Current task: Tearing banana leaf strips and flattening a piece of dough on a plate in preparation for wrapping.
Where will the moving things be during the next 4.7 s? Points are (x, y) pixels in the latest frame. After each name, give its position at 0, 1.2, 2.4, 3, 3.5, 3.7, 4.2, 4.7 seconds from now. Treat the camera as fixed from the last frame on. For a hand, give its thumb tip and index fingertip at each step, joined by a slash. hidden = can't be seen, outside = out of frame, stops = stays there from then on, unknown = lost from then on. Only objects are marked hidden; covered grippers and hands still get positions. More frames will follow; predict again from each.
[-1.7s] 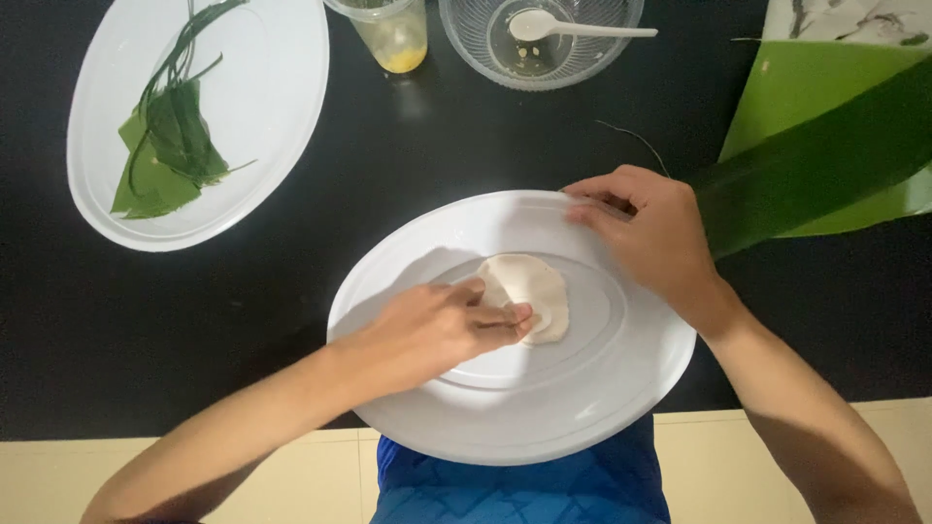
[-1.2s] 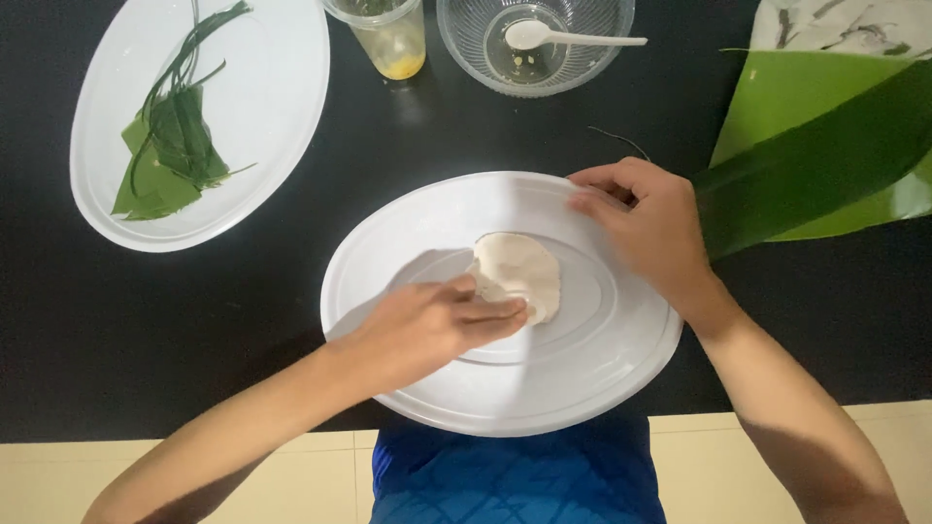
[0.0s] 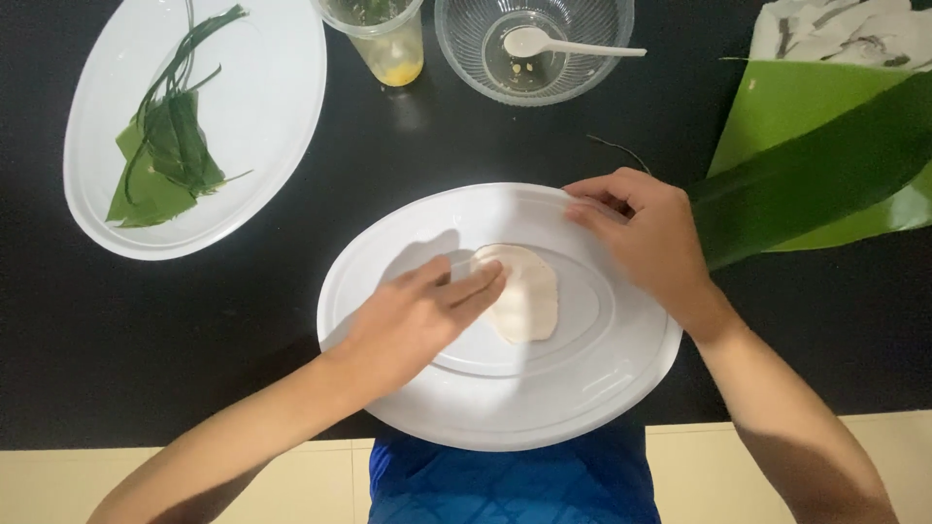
white plastic spoon: (478, 272) (466, 254) (460, 282) (484, 301) (479, 304) (482, 308) (496, 324) (496, 325)
left hand: (462, 304)/(497, 285) (436, 286)/(475, 269) (437, 303)/(482, 289) (461, 322)/(501, 305) (455, 329)/(498, 306) (457, 336)/(500, 308) (464, 346)/(512, 330) (470, 351)/(515, 333)
right hand: (571, 200)/(571, 193) (568, 204)/(567, 193) (566, 209)/(566, 196) stops

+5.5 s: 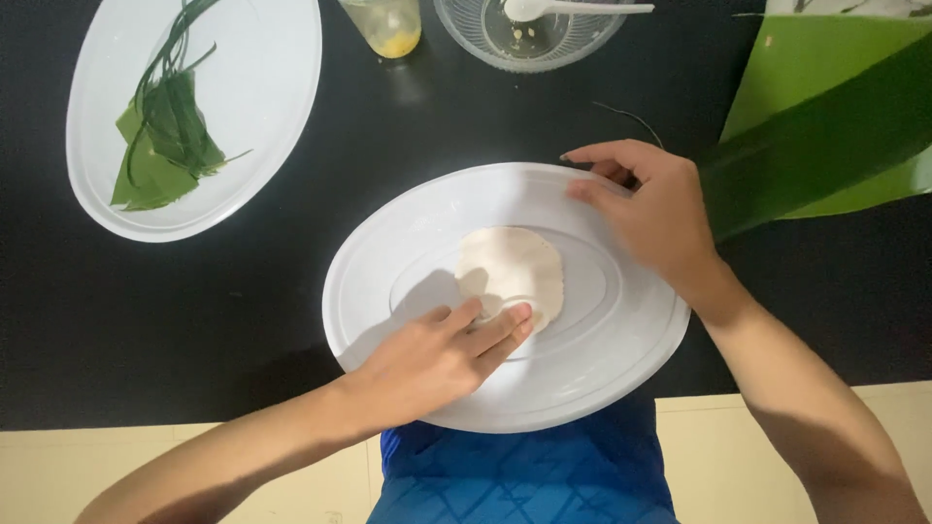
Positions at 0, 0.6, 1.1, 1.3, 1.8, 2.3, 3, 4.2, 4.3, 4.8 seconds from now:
white plastic spoon: (507, 316) (540, 307) (459, 240) (457, 240) (469, 258) (464, 261) (480, 278) (483, 306) (494, 317) (515, 321)
left hand: (481, 341)/(520, 331) (503, 327)/(555, 306) (433, 282)/(463, 255) (423, 277)/(458, 258) (427, 288)/(478, 269) (428, 295)/(478, 266) (445, 317)/(492, 283) (441, 342)/(489, 321) (457, 353)/(498, 333) (480, 355)/(517, 337)

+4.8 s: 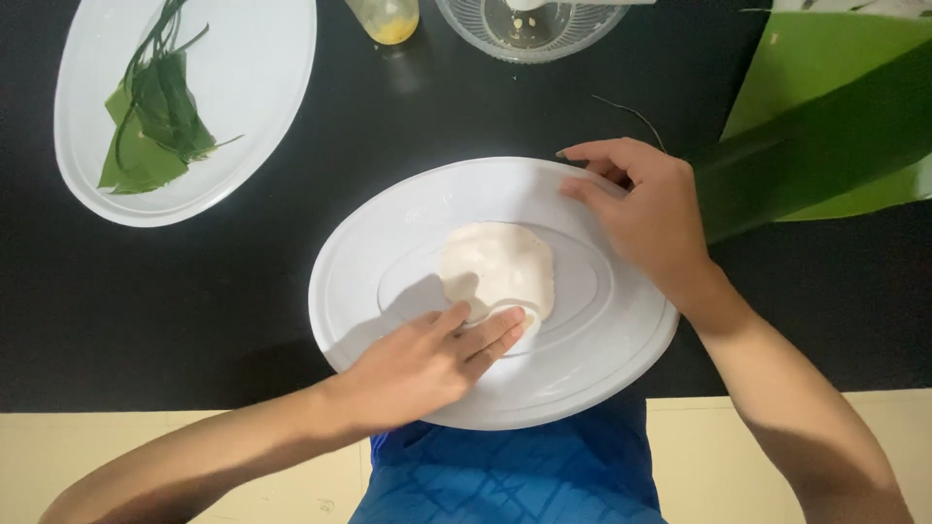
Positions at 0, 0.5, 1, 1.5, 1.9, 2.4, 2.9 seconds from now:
white plastic spoon: (505, 317) (529, 310) (532, 248) (498, 216) (455, 225) (424, 256) (432, 270)
left hand: (469, 351)/(507, 333) (489, 338)/(548, 308) (498, 276)/(545, 247) (466, 256)/(511, 226) (416, 277)/(469, 239) (376, 301)/(436, 274) (390, 311)/(444, 289)

